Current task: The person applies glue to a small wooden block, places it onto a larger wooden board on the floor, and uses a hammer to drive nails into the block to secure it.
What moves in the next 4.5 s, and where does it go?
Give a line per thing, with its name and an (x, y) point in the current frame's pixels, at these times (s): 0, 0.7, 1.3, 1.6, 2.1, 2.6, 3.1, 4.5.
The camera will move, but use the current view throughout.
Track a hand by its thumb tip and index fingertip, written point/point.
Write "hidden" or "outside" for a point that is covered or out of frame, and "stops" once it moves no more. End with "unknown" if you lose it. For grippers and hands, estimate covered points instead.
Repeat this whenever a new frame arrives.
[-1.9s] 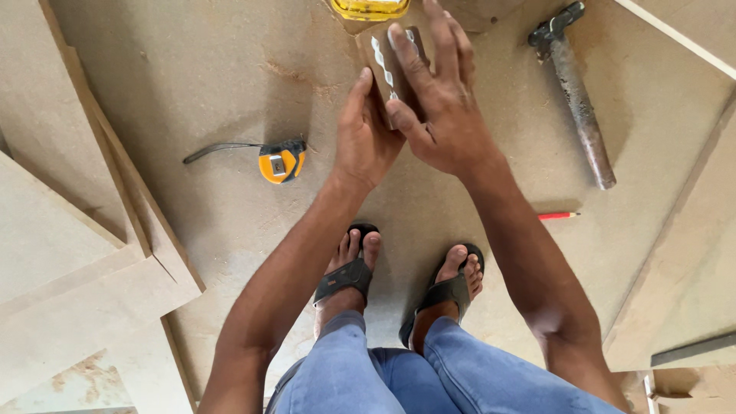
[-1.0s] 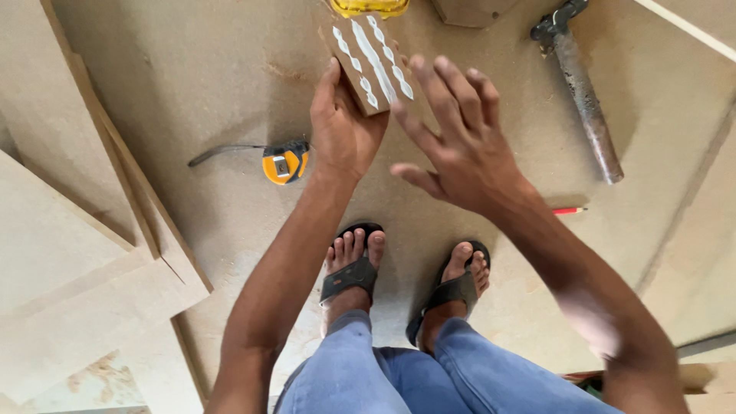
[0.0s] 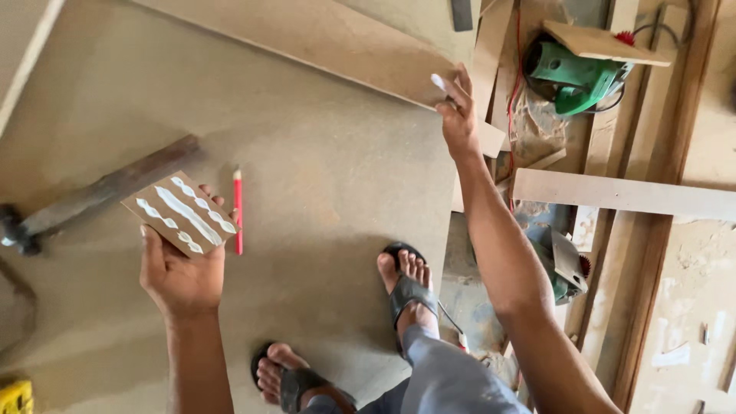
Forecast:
small wooden block: (181, 214) (320, 139) (347, 109) (338, 103) (330, 105) (335, 111) (329, 122) (359, 114)
ball-peen hammer: (98, 195) (98, 195) (98, 195) (98, 195) (98, 195) (98, 195) (98, 195) (371, 53)
left hand: (140, 224)/(166, 184) (293, 130)/(325, 119) (321, 100)/(350, 92) (313, 96)/(344, 89) (308, 97)/(335, 90) (317, 103)/(333, 98) (345, 154)/(301, 91) (373, 135)/(343, 94)
right hand: (441, 108)/(440, 77) (435, 115)/(434, 73) (426, 133)/(436, 82) (433, 135)/(437, 115) (443, 127)/(434, 104) (448, 128)/(440, 101) (413, 123)/(448, 68) (407, 116)/(412, 81)

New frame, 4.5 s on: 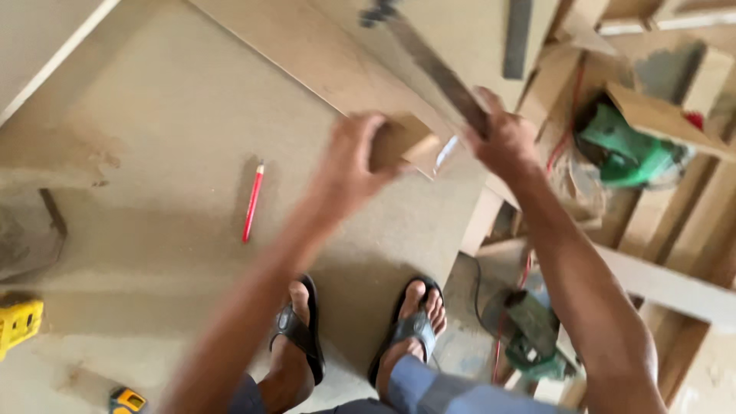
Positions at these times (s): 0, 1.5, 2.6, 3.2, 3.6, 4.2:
small wooden block: (403, 143) (401, 137) (397, 124) stops
ball-peen hammer: (431, 69) (515, 42) stops
left hand: (415, 170)/(388, 116) (420, 173)/(376, 116) (409, 161)/(355, 127) (405, 162)/(344, 131) (403, 160)/(353, 131) (400, 161)/(360, 127)
right hand: (463, 130)/(478, 88) (434, 156)/(427, 101) (429, 133)/(425, 100) (430, 135)/(428, 112) stops

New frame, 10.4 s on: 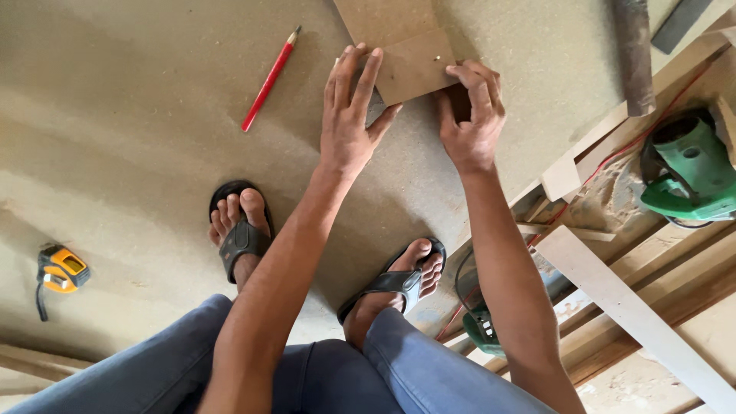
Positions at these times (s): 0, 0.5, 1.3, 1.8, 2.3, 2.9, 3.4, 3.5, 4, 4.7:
small wooden block: (414, 67) (409, 78) (411, 76) (409, 73) (407, 74) (406, 74) (414, 72) (416, 75) (420, 84) (424, 88)
ball-peen hammer: (633, 30) (633, 30) (633, 30) (633, 30) (633, 30) (633, 30) (633, 30) (618, 18) (502, 138) (452, 151)
left hand: (401, 110)/(372, 54) (371, 98)/(356, 83) (372, 98)/(361, 87) (391, 121)/(349, 92) (390, 118)/(359, 90) (392, 115)/(362, 88) (397, 112)/(370, 85) (399, 114)/(374, 86) (403, 120)/(384, 91) (406, 120)/(389, 89)
right hand: (442, 95)/(453, 69) (433, 105)/(433, 83) (435, 104)/(432, 81) (436, 99)/(435, 76) (438, 100)/(434, 78) (459, 94)/(464, 68) (604, 12)/outside (613, 21)/outside (491, 164)/(502, 165) (457, 187)/(478, 173)

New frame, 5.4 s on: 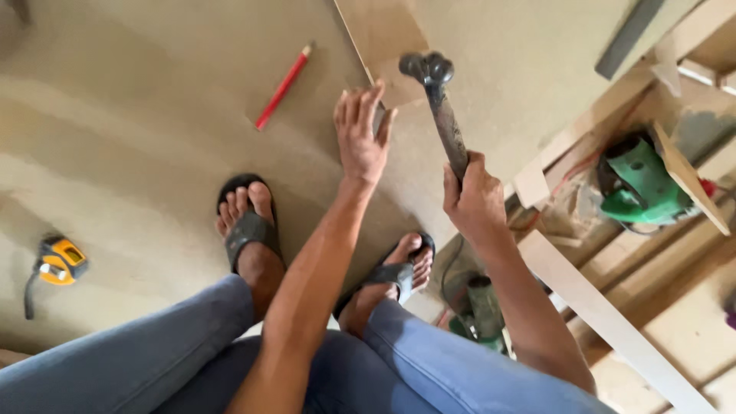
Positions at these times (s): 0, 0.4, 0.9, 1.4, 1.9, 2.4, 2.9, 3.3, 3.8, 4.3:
ball-peen hammer: (452, 136) (461, 140) (449, 181) (444, 166) (568, 222) (550, 236) (503, 195) (504, 197) (445, 147) (437, 151)
left hand: (393, 111)/(380, 83) (392, 114)/(376, 83) (394, 120)/(355, 88) (381, 107)/(373, 93) (362, 125)/(374, 100) (359, 122)/(371, 93) (366, 130)/(365, 90) (364, 142)/(367, 99) (361, 137)/(362, 92) (357, 131)/(357, 90)
right hand: (445, 170)/(461, 160) (457, 171)/(470, 168) (460, 188)/(470, 185) (443, 188)/(458, 180) (483, 219)/(490, 209) (465, 219)/(466, 215) (447, 187)/(459, 183) (436, 181)/(453, 174) (438, 189)/(447, 185) (425, 175)/(442, 161)

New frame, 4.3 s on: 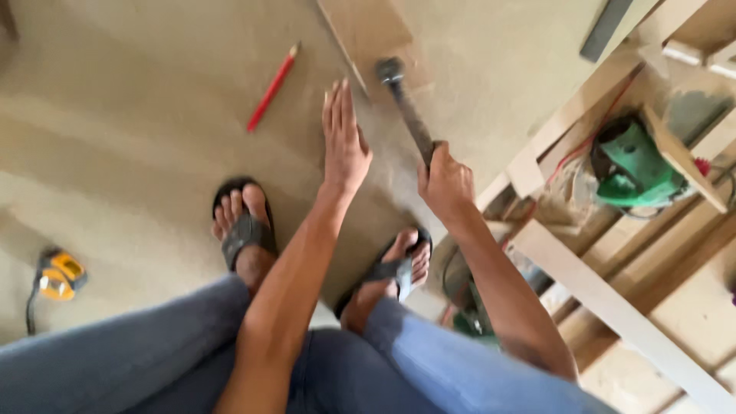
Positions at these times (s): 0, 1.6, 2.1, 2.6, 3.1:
small wooden block: (397, 71) (438, 69) (443, 69) (448, 70) (451, 72)
ball-peen hammer: (416, 129) (475, 154) (476, 143) (481, 146) (479, 156)
long wooden board: (361, 23) hidden hidden hidden (384, 8)
left hand: (351, 122)/(346, 81) (403, 75)/(430, 45) unknown
right hand: (421, 160)/(436, 145) (470, 159)/(451, 158) (478, 136)/(461, 141) (482, 142)/(467, 146) (476, 157)/(467, 155)

